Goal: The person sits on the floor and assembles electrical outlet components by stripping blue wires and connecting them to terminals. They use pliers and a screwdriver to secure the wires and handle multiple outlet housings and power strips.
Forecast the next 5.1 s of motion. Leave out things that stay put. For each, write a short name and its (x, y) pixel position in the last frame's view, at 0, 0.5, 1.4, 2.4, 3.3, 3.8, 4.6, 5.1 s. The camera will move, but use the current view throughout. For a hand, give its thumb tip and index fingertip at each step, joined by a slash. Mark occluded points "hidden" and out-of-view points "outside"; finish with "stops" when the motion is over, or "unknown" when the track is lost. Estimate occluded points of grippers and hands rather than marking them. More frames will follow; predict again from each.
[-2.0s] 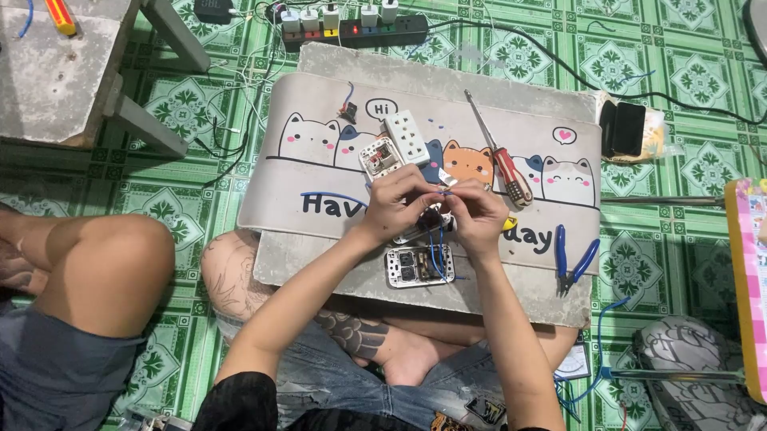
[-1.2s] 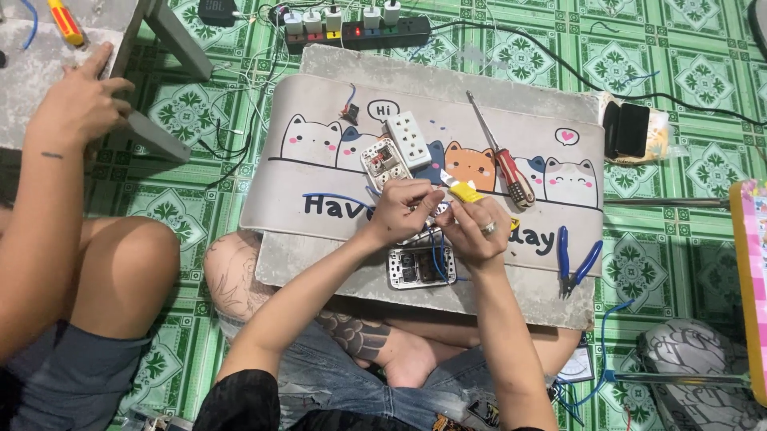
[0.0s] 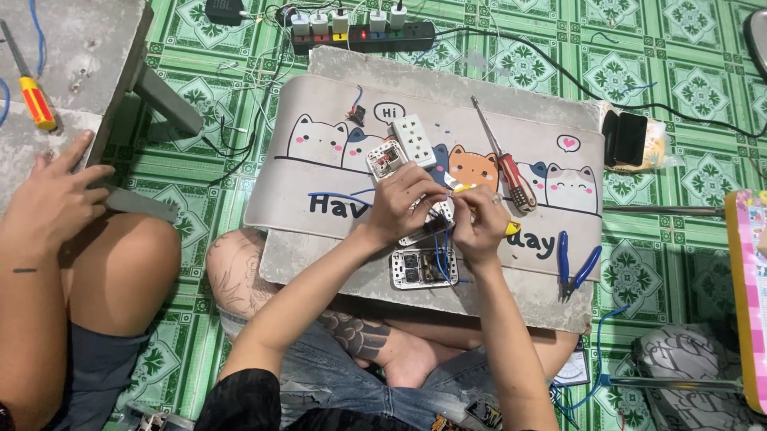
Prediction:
blue-handled cutting pliers: (573, 272) (573, 272) (573, 272) (580, 261) (458, 229) (445, 224) (508, 202) (461, 213)
piece of blue wire: (441, 194) (440, 189) (442, 189) (439, 172) (434, 192) (437, 194) (428, 188) (428, 186)
left hand: (447, 190)/(444, 191) (438, 184)/(437, 188) (444, 186)/(442, 187) (439, 174)/(446, 171) (438, 190)/(437, 190) (440, 192)/(439, 194) (432, 182)/(432, 184) (430, 182)/(430, 182)
right hand: (456, 193)/(452, 195) (456, 194)/(457, 183) (452, 188)/(454, 190) (587, 241)/(564, 218) (448, 224)/(450, 215) (439, 215)/(440, 223) (535, 197)/(519, 205) (485, 201)/(463, 231)

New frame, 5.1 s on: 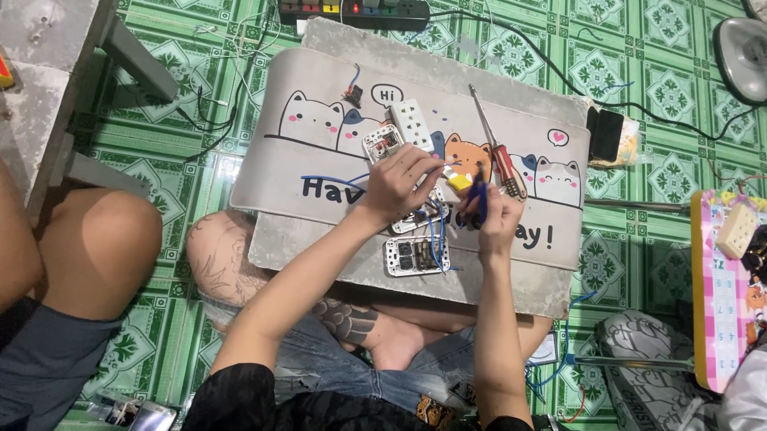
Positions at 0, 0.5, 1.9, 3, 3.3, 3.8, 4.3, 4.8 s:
blue-handled cutting pliers: (479, 195) (468, 196) (470, 199) (463, 202) (462, 200) (465, 205) (483, 186) (471, 193)
right hand: (494, 185)/(467, 214) (453, 193)/(455, 176) (456, 191)/(453, 181) (458, 181)/(455, 213) (461, 180)/(452, 203) (459, 185)/(453, 207) (465, 187)/(467, 164) (449, 191)/(455, 168)

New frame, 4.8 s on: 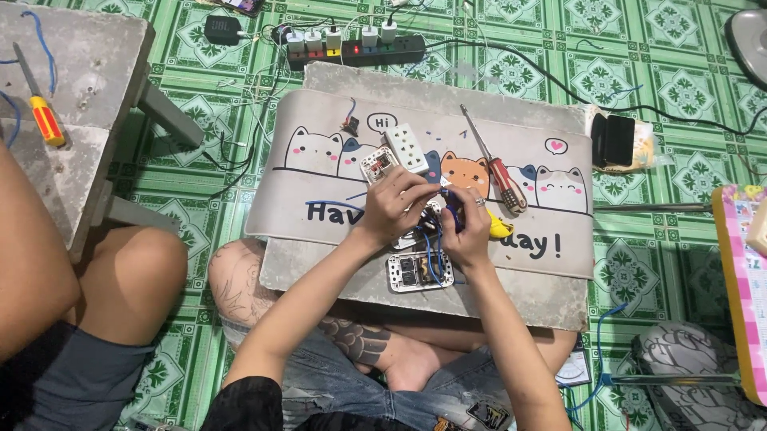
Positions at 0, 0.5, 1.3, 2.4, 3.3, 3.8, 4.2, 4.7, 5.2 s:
left hand: (434, 185)/(438, 186) (435, 188)/(439, 187) (433, 189)/(440, 185) (435, 187)/(432, 188) (435, 190)/(436, 189) (436, 187)/(438, 187) (434, 187)/(434, 189) (435, 194)/(431, 195) (435, 197)/(426, 205)

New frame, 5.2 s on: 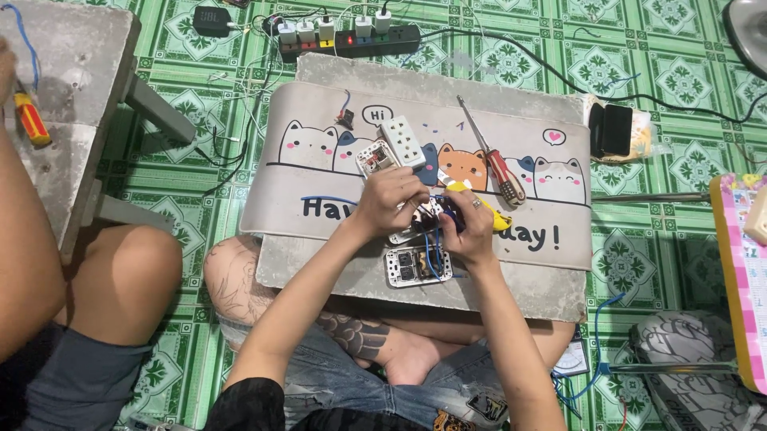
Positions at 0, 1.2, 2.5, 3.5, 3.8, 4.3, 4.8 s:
left hand: (432, 191)/(423, 200) (429, 183)/(417, 201) (427, 185)/(422, 206) (435, 195)/(396, 209) (432, 195)/(397, 211) (434, 183)/(429, 185) (420, 181)/(420, 183)
right hand: (441, 214)/(442, 193) (436, 212)/(438, 192) (436, 213)/(440, 191) (443, 211)/(427, 210) (444, 207)/(426, 205) (444, 204)/(434, 195) (442, 205)/(430, 200)

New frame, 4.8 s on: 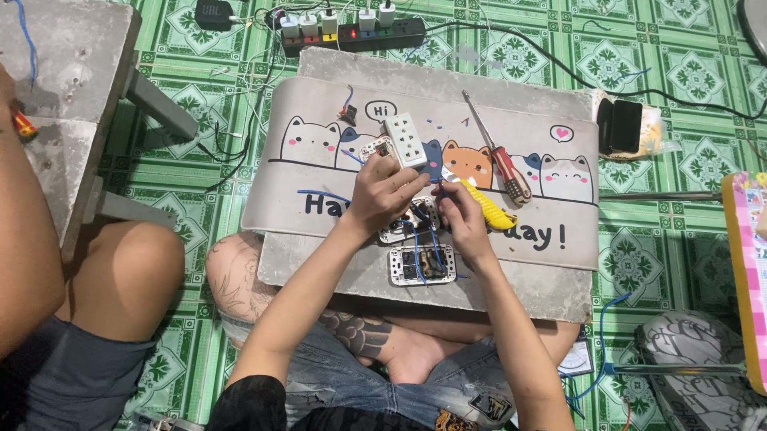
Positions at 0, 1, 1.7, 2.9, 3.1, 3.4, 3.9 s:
blue-handled cutting pliers: (443, 204) (439, 206) (446, 199) (443, 202) (447, 205) (467, 191) (445, 212)
piece of blue wire: (422, 181) (420, 193) (429, 186) (422, 192) (416, 199) (404, 159) (432, 185)
yellow utility knife: (483, 205) (483, 205) (483, 205) (483, 205) (483, 205) (483, 205) (455, 197)
left hand: (423, 176)/(423, 178) (439, 190)/(398, 205) (437, 180)/(427, 186) (440, 190)/(397, 207) (441, 183)/(398, 207) (433, 171)/(397, 175) (431, 184)/(437, 180)
right hand: (446, 200)/(433, 195) (447, 204)/(428, 202) (448, 201)/(435, 194) (451, 204)/(431, 201) (457, 202)/(434, 196) (454, 190)/(459, 179) (443, 195)/(449, 183)

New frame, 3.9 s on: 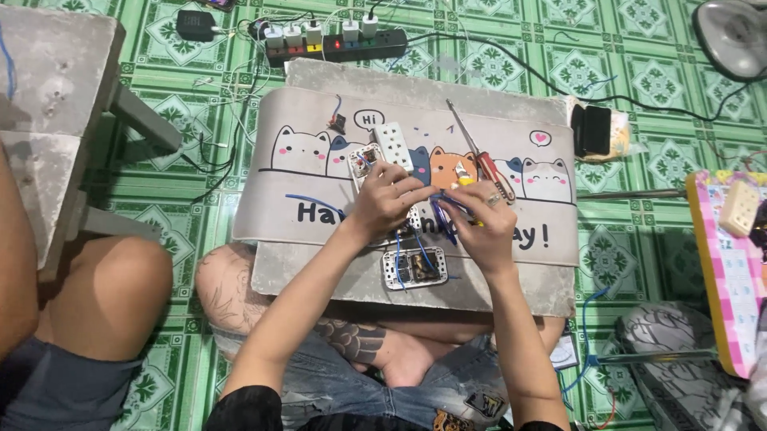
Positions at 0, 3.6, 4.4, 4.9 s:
blue-handled cutting pliers: (441, 218) (441, 218) (462, 200) (452, 214)
piece of blue wire: (429, 193) (386, 181) (376, 185) (327, 160)
yellow utility knife: (467, 201) (418, 257) (424, 227) (424, 227)
left hand: (428, 191)/(434, 188) (400, 176)/(402, 176) (394, 174)/(394, 173) (310, 136)/(311, 121)
right hand: (440, 202)/(446, 190) (440, 239)/(448, 234) (439, 215)/(447, 188) (430, 215)/(434, 190)

